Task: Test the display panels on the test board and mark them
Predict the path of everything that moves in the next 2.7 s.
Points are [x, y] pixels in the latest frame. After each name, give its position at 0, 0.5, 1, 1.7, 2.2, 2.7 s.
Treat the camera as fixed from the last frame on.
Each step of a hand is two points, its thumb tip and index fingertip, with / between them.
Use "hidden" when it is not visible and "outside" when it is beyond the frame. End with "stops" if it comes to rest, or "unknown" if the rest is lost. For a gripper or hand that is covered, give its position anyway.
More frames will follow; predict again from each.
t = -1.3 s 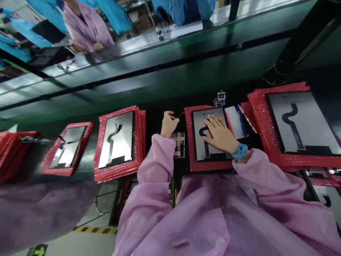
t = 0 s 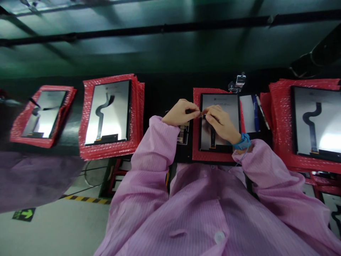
orange test board ribbon cable: [196, 112] [196, 112] [197, 113] [196, 112] [186, 108] [186, 108]
left hand: [200, 113]/[198, 118] [200, 115]/[198, 120] [200, 115]/[199, 120] [201, 115]/[199, 117] [186, 141]/[186, 133] [185, 142]/[188, 133]
right hand: [206, 114]/[208, 122] [204, 116]/[206, 122] [203, 115]/[203, 121] [201, 117]/[204, 122] [222, 104]/[214, 107] [234, 107]/[227, 109]

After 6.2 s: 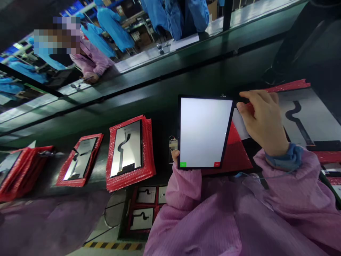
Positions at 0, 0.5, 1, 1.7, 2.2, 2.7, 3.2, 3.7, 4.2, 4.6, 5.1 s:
display panel with black flex cable: [205, 132] [203, 133] [202, 131] [200, 131] [200, 129] [198, 129] [200, 128] [202, 134] [212, 132] stops
clear protective film: hidden [203, 121] [200, 135] [194, 125] [200, 129] [215, 128] [224, 139] hidden hidden hidden hidden
left hand: [173, 145]/[193, 133] [179, 143]/[193, 134] [178, 145]/[199, 132] [179, 141]/[189, 129] [175, 138]/[189, 130] [173, 138]/[187, 131] [173, 137]/[189, 130] [182, 137]/[194, 132] [201, 144]/[207, 130] [192, 160]/[187, 151] [191, 160]/[190, 151]
right hand: [240, 103]/[236, 97] [226, 138]/[225, 141] [231, 157]/[231, 163] [187, 95]/[195, 101] [218, 119]/[208, 113] [225, 109]/[230, 117] [230, 106]/[235, 114] [220, 103]/[217, 96] [216, 114]/[202, 111] [219, 113]/[204, 111] [220, 115]/[204, 112]

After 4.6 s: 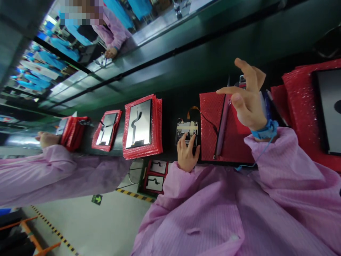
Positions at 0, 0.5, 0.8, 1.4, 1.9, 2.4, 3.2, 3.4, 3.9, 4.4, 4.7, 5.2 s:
display panel with black flex cable: [222, 121] [222, 120] [241, 122] [227, 120] [224, 123] [224, 123] [224, 123] [224, 123] [225, 123] [224, 118] [221, 118] [134, 117]
red bubble wrap sleeve: [228, 129] [228, 129] [228, 129] [228, 129] [228, 129] [228, 129] [228, 129] [228, 129] [225, 128] [225, 124] [223, 124] [137, 124]
orange test board ribbon cable: [193, 110] [193, 110] [193, 110] [193, 110] [192, 111] [197, 116] [198, 115] [196, 113] [191, 107] stops
left hand: [197, 145]/[194, 136] [197, 145]/[197, 136] [207, 156]/[207, 141] [205, 152]/[204, 136] [192, 113]/[192, 106] [200, 116]/[199, 122] [201, 116]/[200, 122] [176, 108]/[181, 107] [219, 146]/[213, 129] [217, 148]/[202, 124] [205, 139]/[200, 129] [125, 128]/[125, 137]
right hand: [233, 96]/[216, 93] [233, 98]/[216, 94] [241, 116]/[244, 94] [237, 114]/[245, 94] [209, 110]/[209, 113] [206, 121]/[204, 122] [204, 119]/[206, 123] [211, 107]/[211, 115] [247, 98]/[244, 97] [243, 86]/[253, 77] [248, 82]/[255, 76] [226, 96]/[228, 89]

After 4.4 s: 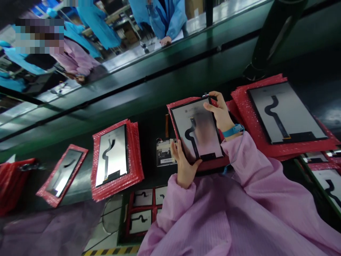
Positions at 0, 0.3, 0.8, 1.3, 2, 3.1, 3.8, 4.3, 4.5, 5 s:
display panel with black flex cable: [197, 131] [194, 132] [106, 147] [109, 155] stops
red bubble wrap sleeve: [198, 136] [196, 136] [110, 153] [111, 159] stops
display panel with black flex cable: [284, 112] [284, 112] [284, 112] [284, 112] [284, 112] [232, 131] [202, 134] stops
red bubble wrap sleeve: [282, 117] [282, 117] [282, 117] [282, 117] [282, 117] [228, 136] [203, 138] stops
orange test board ribbon cable: [167, 126] [167, 126] [167, 126] [167, 126] [167, 126] [167, 126] [167, 126] [167, 126] [161, 123] [158, 120]
left hand: [198, 159]/[180, 140] [184, 153]/[178, 145] [93, 161]/[94, 171] [99, 174]/[95, 172] [246, 143]/[245, 140] [221, 150]/[214, 141] [184, 144]/[184, 140] [172, 129]/[165, 123] [167, 129]/[164, 120] [160, 118]/[165, 120]
right hand: [204, 104]/[210, 96] [206, 101]/[211, 96] [194, 113]/[194, 107] [196, 129]/[194, 125] [270, 148]/[269, 147] unknown

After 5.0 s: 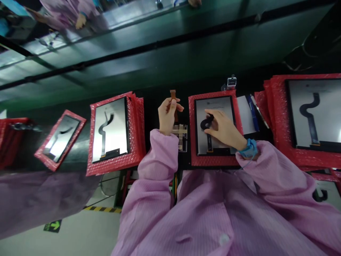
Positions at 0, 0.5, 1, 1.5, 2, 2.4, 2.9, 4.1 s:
orange test board ribbon cable: [174, 100] [188, 112] [192, 121] [192, 122] [193, 123] [195, 122] [183, 114] [183, 116]
left hand: [175, 98]/[179, 101] [191, 111]/[192, 117] [196, 124]/[194, 128] [196, 124]/[195, 128] [198, 125]/[195, 129] [199, 125]/[197, 128] [183, 122]/[184, 120] [204, 154]/[201, 142]
right hand: [205, 128]/[204, 109] [206, 116]/[202, 127] [202, 123]/[203, 130] [201, 124]/[201, 130] [201, 125]/[199, 129] [201, 126]/[199, 130] [202, 122]/[198, 119] [232, 146]/[237, 134]

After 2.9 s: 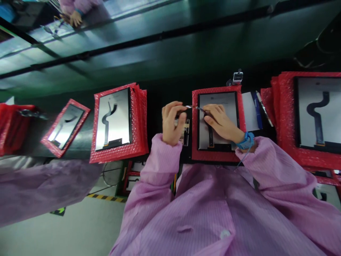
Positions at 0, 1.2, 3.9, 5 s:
red bubble wrap sleeve: [218, 124] [220, 127] [239, 124] [239, 124]
left hand: [185, 116]/[187, 114] [205, 149]/[203, 137] unknown
right hand: [205, 117]/[201, 114] [234, 142]/[240, 130] [197, 129]/[190, 120] [239, 113]/[238, 120]

